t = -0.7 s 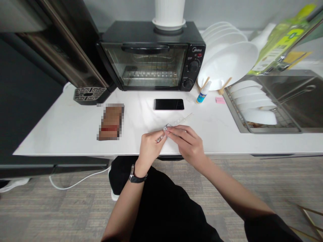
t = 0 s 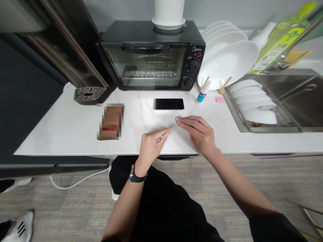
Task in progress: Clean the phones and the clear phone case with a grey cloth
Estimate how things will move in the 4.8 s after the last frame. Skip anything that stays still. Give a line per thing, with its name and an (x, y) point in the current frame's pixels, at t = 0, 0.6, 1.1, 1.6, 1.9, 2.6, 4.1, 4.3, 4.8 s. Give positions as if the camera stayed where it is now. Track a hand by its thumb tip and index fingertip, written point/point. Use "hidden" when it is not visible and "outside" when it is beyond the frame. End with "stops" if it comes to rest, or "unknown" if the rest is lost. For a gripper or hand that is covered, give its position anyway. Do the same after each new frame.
clear phone case: (174, 126) (174, 127) (175, 125) (171, 128) (174, 127) (173, 127) (153, 108) (172, 121) (175, 125)
grey cloth: (178, 119) (188, 113) (163, 131) (174, 123) (188, 113) (172, 122) (201, 111) (198, 110) (182, 119)
left hand: (167, 134)/(173, 129) (168, 133)/(173, 129) (166, 132)/(164, 143) (167, 133)/(172, 131) (167, 134)/(173, 130) (168, 133)/(172, 131) (158, 108)/(159, 106) (173, 119)/(177, 116) (176, 123)/(181, 117)
right hand: (186, 127)/(176, 121) (194, 120)/(184, 112) (170, 140)/(161, 132) (183, 131)/(172, 127) (195, 119)/(184, 113) (179, 131)/(168, 123) (206, 114)/(197, 109) (205, 116)/(195, 110) (190, 124)/(182, 118)

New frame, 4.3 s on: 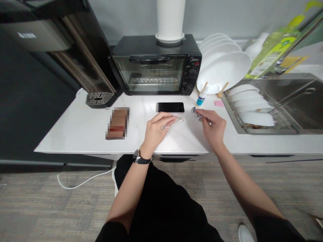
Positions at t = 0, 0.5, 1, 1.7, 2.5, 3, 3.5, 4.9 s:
grey cloth: (196, 112) (181, 119) (171, 125) (182, 117) (171, 126) (181, 119) (176, 122) (182, 119)
right hand: (203, 118)/(194, 112) (188, 125)/(180, 119) (177, 134)/(168, 130) (190, 122)/(181, 116) (174, 136)/(169, 133) (185, 126)/(181, 122) (182, 130)/(175, 125) (188, 124)/(182, 119)

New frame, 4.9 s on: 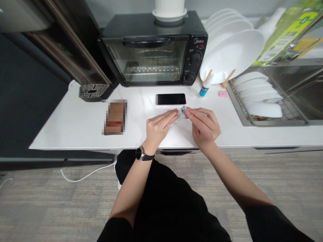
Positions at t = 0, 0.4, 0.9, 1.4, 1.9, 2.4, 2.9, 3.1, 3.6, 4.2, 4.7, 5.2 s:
grey cloth: (184, 111) (173, 119) (172, 121) (182, 114) (184, 112) (171, 121) (175, 119) (181, 114) (184, 111) (171, 121) (178, 115) (185, 112)
right hand: (191, 117)/(185, 111) (178, 127)/(172, 123) (177, 131)/(170, 128) (190, 119)/(182, 114) (190, 118)/(183, 111) (177, 130)/(168, 125) (181, 126)/(175, 121) (188, 119)/(181, 115) (191, 117)/(184, 111) (177, 131)/(171, 125) (186, 121)/(178, 116) (193, 117)/(182, 111)

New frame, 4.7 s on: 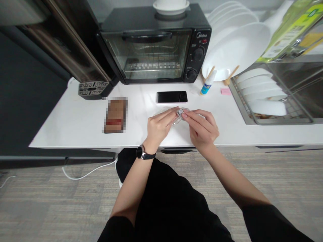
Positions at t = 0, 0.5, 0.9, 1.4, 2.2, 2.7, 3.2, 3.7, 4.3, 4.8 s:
grey cloth: (180, 113) (187, 110) (177, 118) (176, 120) (185, 112) (174, 120) (179, 117) (186, 110) (173, 122) (184, 112)
right hand: (188, 119)/(180, 114) (195, 115)/(184, 108) (184, 125)/(174, 119) (181, 128)/(174, 124) (193, 119)/(184, 113) (180, 128)/(171, 122) (185, 123)/(180, 120) (191, 118)/(184, 112) (175, 130)/(169, 126) (192, 117)/(183, 111)

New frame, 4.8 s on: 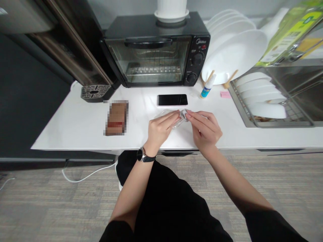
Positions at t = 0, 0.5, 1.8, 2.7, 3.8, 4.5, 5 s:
clear phone case: (178, 121) (179, 119) (182, 114) (179, 122) (179, 122) (175, 122) (178, 122)
grey cloth: (184, 115) (179, 118) (199, 118) (207, 116) (198, 116) (181, 124) (196, 114)
left hand: (179, 120)/(184, 115) (178, 120)/(183, 117) (183, 116)/(179, 114) (172, 127)/(174, 126) (169, 128)/(175, 126) (168, 128)/(173, 128) (169, 128)/(175, 125)
right hand: (192, 120)/(184, 115) (185, 125)/(176, 120) (198, 120)/(193, 112) (204, 115)/(201, 109) (201, 118)/(190, 114) (189, 127)/(173, 122) (200, 119)/(188, 112)

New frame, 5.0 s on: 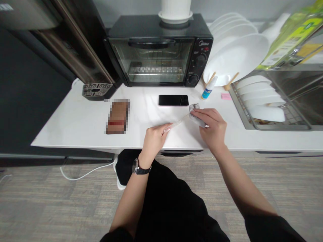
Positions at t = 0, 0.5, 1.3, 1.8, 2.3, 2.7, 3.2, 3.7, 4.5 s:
grey cloth: (196, 115) (169, 134) (197, 113) (184, 120) (169, 130) (182, 119) (196, 113) (178, 122) (183, 120)
left hand: (170, 128)/(175, 125) (163, 130)/(166, 136) (170, 128)/(175, 125) (168, 128)/(174, 127) (164, 129)/(164, 137) (169, 127)/(174, 128) (169, 128)/(175, 126) (168, 127)/(172, 131) (169, 128)/(175, 126)
right hand: (201, 120)/(188, 112) (178, 134)/(161, 129) (204, 119)/(189, 111) (193, 126)/(177, 116) (175, 134)/(162, 130) (191, 125)/(175, 118) (201, 115)/(188, 109) (187, 128)/(170, 120) (194, 127)/(177, 118)

